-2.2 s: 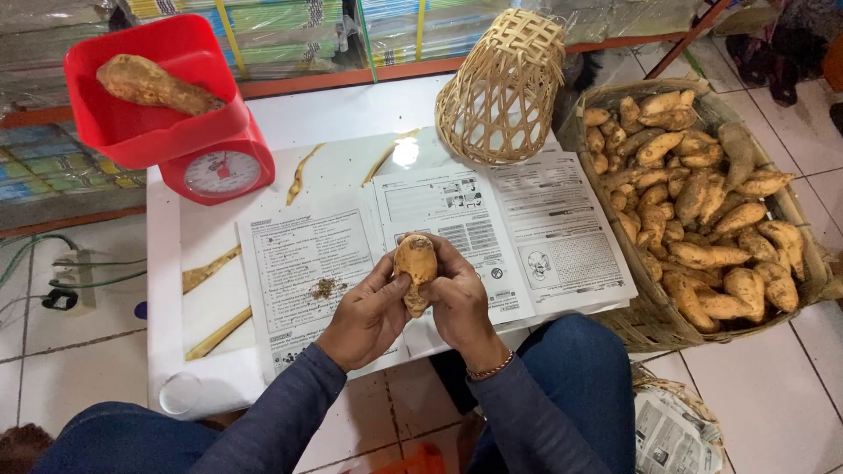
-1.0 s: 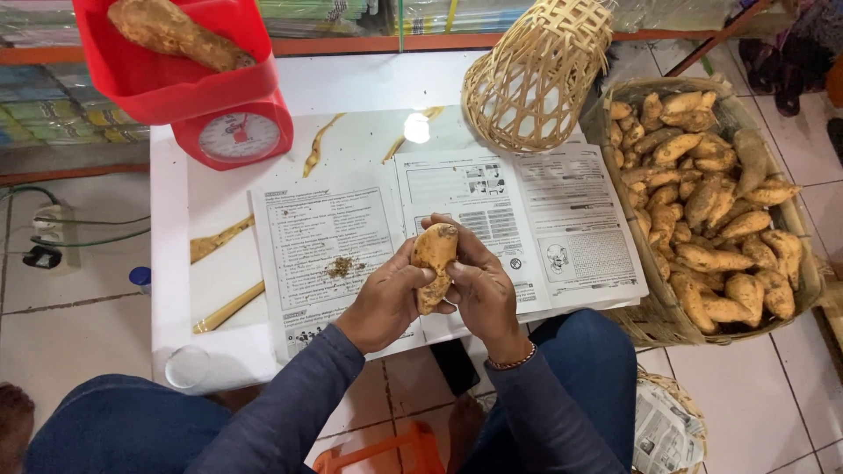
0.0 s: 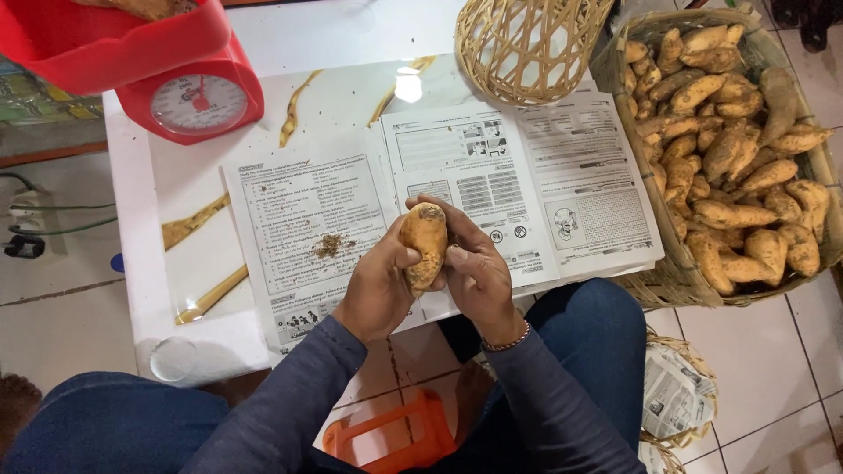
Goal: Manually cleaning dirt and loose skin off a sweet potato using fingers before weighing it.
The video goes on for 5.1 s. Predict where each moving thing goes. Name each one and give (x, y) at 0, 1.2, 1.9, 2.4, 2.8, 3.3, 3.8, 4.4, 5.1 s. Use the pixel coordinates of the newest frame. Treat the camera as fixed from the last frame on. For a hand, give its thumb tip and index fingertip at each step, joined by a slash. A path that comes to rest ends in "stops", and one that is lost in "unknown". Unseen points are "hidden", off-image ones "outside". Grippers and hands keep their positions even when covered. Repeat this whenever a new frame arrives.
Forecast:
left hand: (419, 254)/(443, 220) (419, 251)/(437, 212) (423, 246)/(436, 216) (419, 258)/(436, 216) (419, 259)/(438, 217) (416, 222)/(440, 222) (418, 228)/(436, 226) stops
right hand: (454, 253)/(423, 196) (450, 239)/(427, 190) (453, 236)/(432, 189) (451, 239)/(428, 190) (448, 242)/(424, 193) (427, 273)/(421, 191) (436, 265)/(419, 198) (434, 277)/(419, 198) (444, 276)/(423, 192)

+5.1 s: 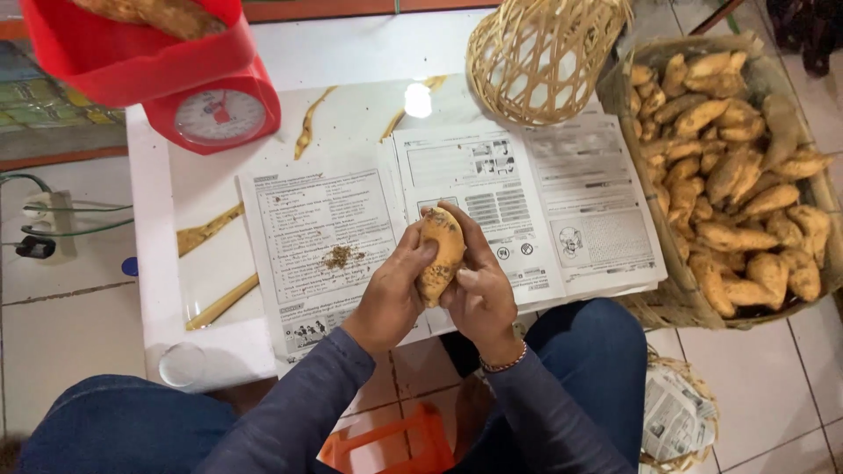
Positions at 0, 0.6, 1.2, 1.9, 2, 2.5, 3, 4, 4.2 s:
left hand: (431, 244)/(451, 217) (433, 272)/(450, 229) (435, 282)/(448, 237) (431, 277)/(445, 220) (431, 279)/(455, 228) (425, 274)/(451, 246) (429, 274)/(450, 240) (430, 243)/(451, 237) (427, 241)/(448, 246)
right hand: (456, 288)/(438, 205) (476, 277)/(445, 207) (481, 278)/(445, 209) (483, 267)/(446, 208) (482, 269)/(445, 209) (477, 273)/(446, 206) (476, 276)/(444, 209) (443, 284)/(438, 218) (442, 274)/(436, 218)

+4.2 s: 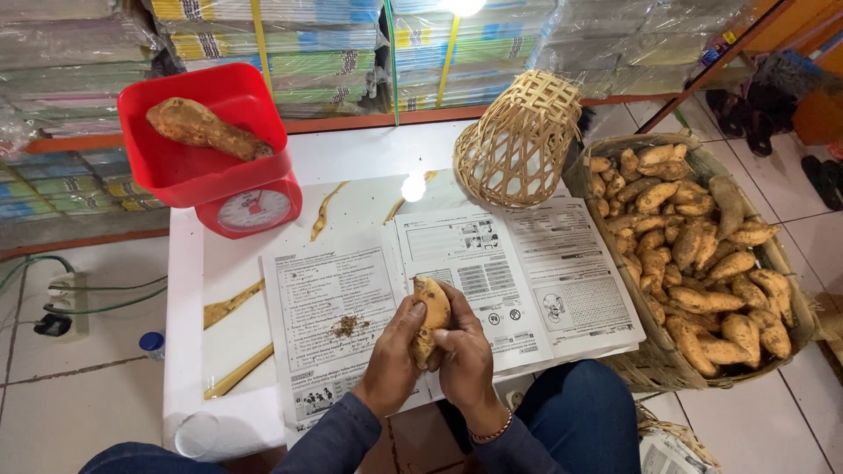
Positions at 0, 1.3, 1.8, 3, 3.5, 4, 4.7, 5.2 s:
small tan sweet potato: (429, 316) (411, 298) (409, 299) (409, 305) (408, 308) (409, 308) (407, 308) (398, 306)
left hand: (424, 305)/(442, 309) (409, 299)/(422, 283) (420, 310)/(425, 272) (420, 320)/(426, 281) (423, 320)/(427, 288) (422, 323)/(429, 291) (418, 319)/(428, 292) (384, 295)/(407, 283)
right hand: (438, 335)/(431, 285) (447, 295)/(442, 295) (420, 313)/(394, 256) (419, 313)/(395, 286) (422, 312)/(391, 283) (424, 320)/(396, 284) (406, 314)/(392, 281) (415, 327)/(392, 261)

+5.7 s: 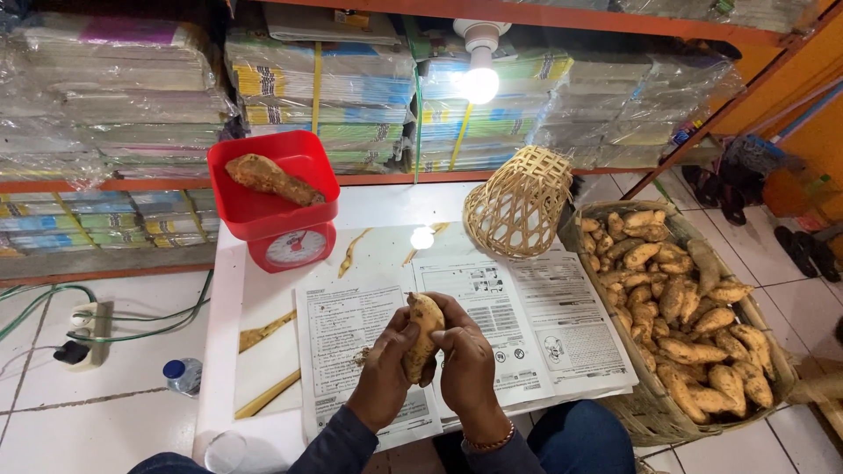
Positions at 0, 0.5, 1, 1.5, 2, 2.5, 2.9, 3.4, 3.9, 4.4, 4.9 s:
left hand: (417, 327)/(428, 317) (418, 328)/(432, 317) (411, 318)/(432, 320) (410, 317)/(431, 310) (411, 319)/(425, 305) (414, 320)/(432, 309) (415, 320)/(432, 323) (404, 315)/(436, 329) stops
right hand: (440, 337)/(418, 300) (441, 334)/(417, 304) (439, 351)/(421, 292) (435, 349)/(421, 298) (434, 359)/(423, 296) (436, 328)/(423, 302) (436, 344)/(423, 301) (433, 351)/(421, 300) (437, 326)/(420, 293) (430, 342)/(420, 293) (423, 360)/(418, 295)

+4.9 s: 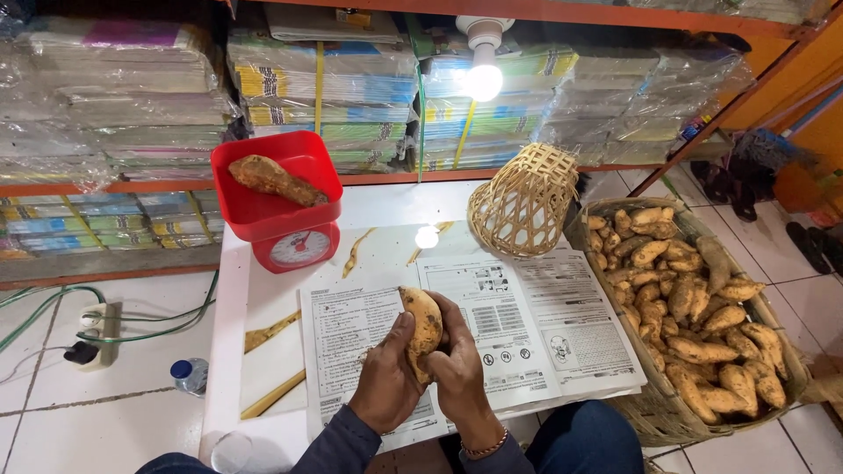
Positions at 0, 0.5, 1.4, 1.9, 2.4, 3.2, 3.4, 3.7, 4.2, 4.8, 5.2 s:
small tan sweet potato: (423, 332) (424, 331) (412, 307) (423, 327) (426, 330) (419, 322) (419, 329) (425, 328) (415, 327) (422, 329) (422, 332)
left hand: (406, 316)/(436, 303) (407, 316)/(439, 307) (413, 326)/(388, 299) (441, 352)/(428, 310) (445, 356)/(430, 313) (444, 349)/(424, 312) (441, 359)/(429, 322) (449, 362)/(432, 323) (439, 355)/(438, 320) (445, 354)/(438, 327) (447, 355)/(437, 315)
right hand: (426, 361)/(421, 295) (424, 356)/(422, 295) (454, 311)/(460, 297) (436, 338)/(424, 293) (451, 301)/(420, 305) (462, 289)/(442, 278) (441, 293)/(424, 282) (466, 274)/(436, 289) (437, 314)/(416, 282) (455, 308)/(439, 276) (439, 318)/(421, 303)

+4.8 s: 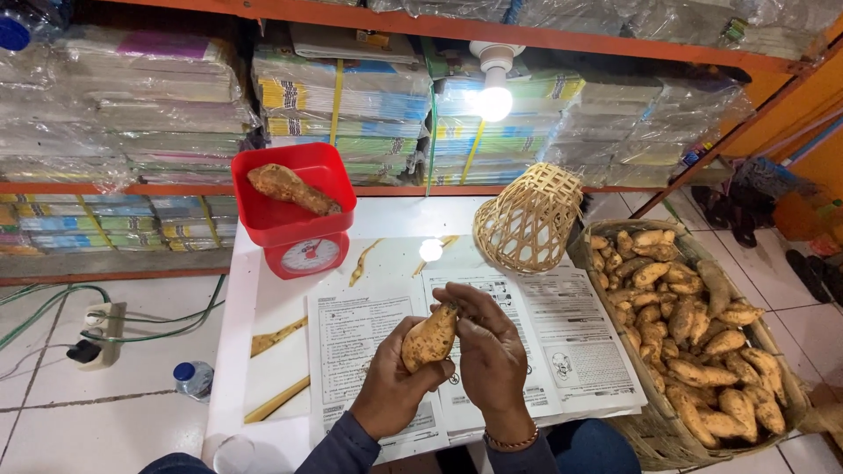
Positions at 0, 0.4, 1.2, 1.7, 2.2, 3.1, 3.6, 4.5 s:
left hand: (451, 364)/(445, 337) (453, 366)/(444, 326) (451, 367)/(445, 317) (452, 361)/(444, 332) (446, 358)/(434, 330) (451, 362)/(435, 316) stops
right hand: (463, 320)/(448, 287) (448, 329)/(430, 313) (451, 327)/(430, 317) (446, 315)/(451, 290) (481, 301)/(450, 311) (447, 334)/(423, 294) (441, 331)/(417, 313) (461, 293)/(418, 313)

